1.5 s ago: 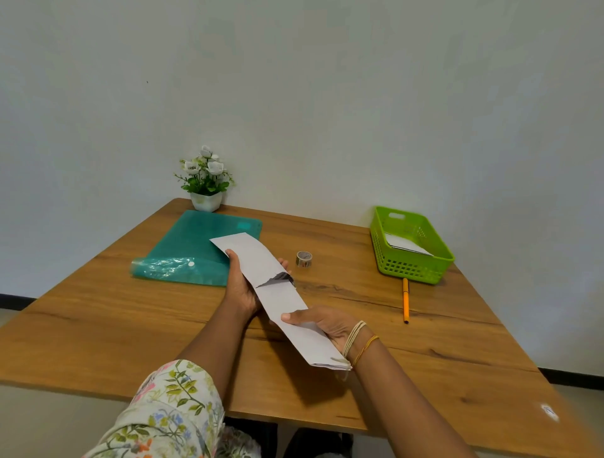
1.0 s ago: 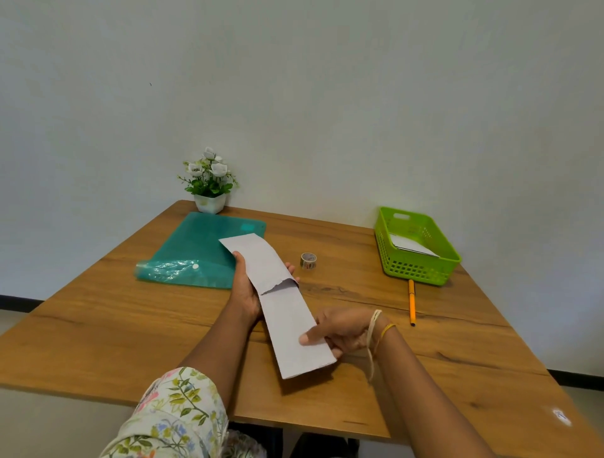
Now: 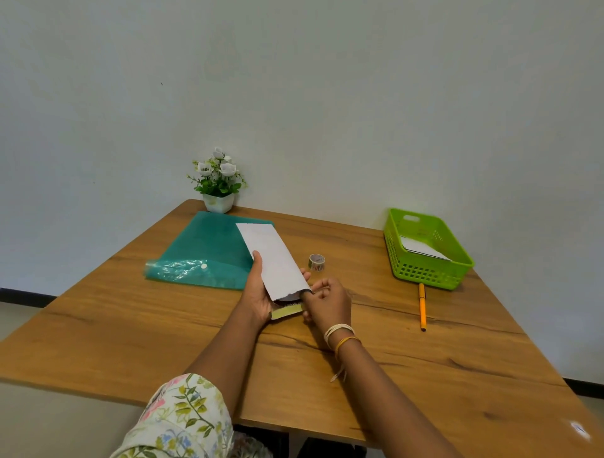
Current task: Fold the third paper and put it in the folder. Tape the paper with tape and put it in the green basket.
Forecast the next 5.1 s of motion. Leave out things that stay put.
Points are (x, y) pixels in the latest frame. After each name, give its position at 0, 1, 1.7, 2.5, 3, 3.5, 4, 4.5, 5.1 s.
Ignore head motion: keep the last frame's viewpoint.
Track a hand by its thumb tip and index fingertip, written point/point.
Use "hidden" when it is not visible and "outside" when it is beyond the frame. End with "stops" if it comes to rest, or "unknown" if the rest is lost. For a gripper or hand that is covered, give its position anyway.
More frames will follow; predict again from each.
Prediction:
white envelope: (273, 261) (290, 274) (297, 272) (291, 263) (290, 257) (277, 251) (316, 298) (339, 302) (336, 283)
small patterned tape roll: (316, 262) (316, 262) (316, 262) (316, 262) (316, 262) (316, 262) (316, 262) (316, 262) (352, 243)
left hand: (262, 248)/(293, 262) (294, 283)/(281, 265) (294, 303)/(307, 286) (310, 308)/(303, 271) (262, 266)/(269, 258) (236, 250)/(246, 248) (265, 279)/(268, 281) (298, 282)/(285, 263) (334, 271)/(337, 268)
right hand: (302, 291)/(312, 291) (311, 309)/(311, 306) (315, 303)/(318, 302) (304, 287)/(312, 290) (316, 265)/(314, 272) (338, 270)/(349, 264) (375, 293)/(374, 295) (375, 300)/(391, 302) (353, 281)/(351, 281)

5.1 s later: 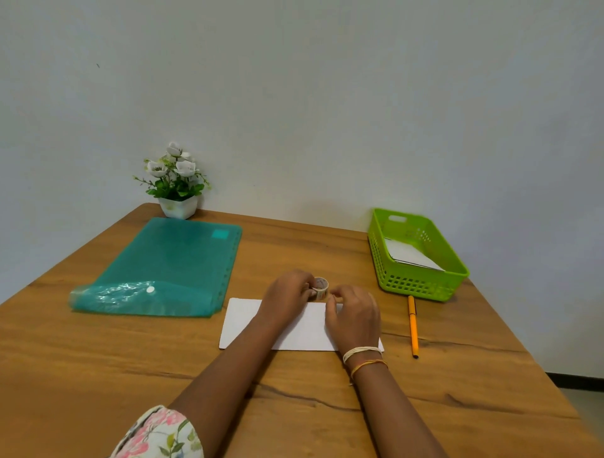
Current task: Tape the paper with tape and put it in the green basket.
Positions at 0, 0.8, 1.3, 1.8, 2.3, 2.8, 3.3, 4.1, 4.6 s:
small piece of patterned tape: hidden hidden (340, 279) (339, 284) (335, 288) (349, 301) (356, 309) stops
left hand: (311, 287)/(315, 284) (316, 289)/(319, 286) (308, 281)/(311, 271) (335, 288)/(333, 283) (329, 281)/(332, 277) (338, 291)/(337, 278) (350, 312)/(356, 307) (348, 311)/(359, 303) (347, 313)/(355, 301)
right hand: (333, 300)/(331, 300) (327, 294)/(328, 291) (344, 285)/(343, 283) (338, 284)/(338, 286) (337, 285)/(337, 284) (349, 299)/(352, 301) (362, 308)/(363, 314) (369, 309)/(363, 307) (361, 313)/(362, 301)

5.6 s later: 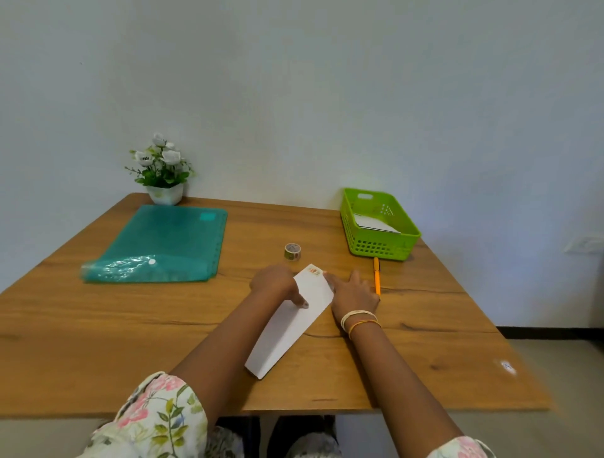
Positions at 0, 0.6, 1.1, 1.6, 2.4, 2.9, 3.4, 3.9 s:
white envelope: (291, 321) (314, 290) (338, 238) (381, 211) (375, 220) stops
small piece of patterned tape: (315, 271) (306, 235) (315, 192) (370, 190) hidden hidden hidden hidden
orange pen: (377, 278) (377, 278) (377, 278) (377, 278) (377, 278) (377, 278) (377, 278) (353, 259)
left hand: (307, 304)/(283, 282) (308, 262)/(296, 258) (327, 224)/(314, 241) (364, 222)/(361, 232) (368, 227)/(367, 229) (362, 225)/(355, 224) (316, 263)/(323, 258) (292, 258)/(286, 242)
right hand: (337, 284)/(325, 271) (331, 273)/(346, 263) (349, 267)/(346, 259) (383, 220)/(390, 221) (390, 233)/(393, 230) (400, 228)/(398, 225) (367, 284)/(390, 285) (332, 273)/(344, 269)

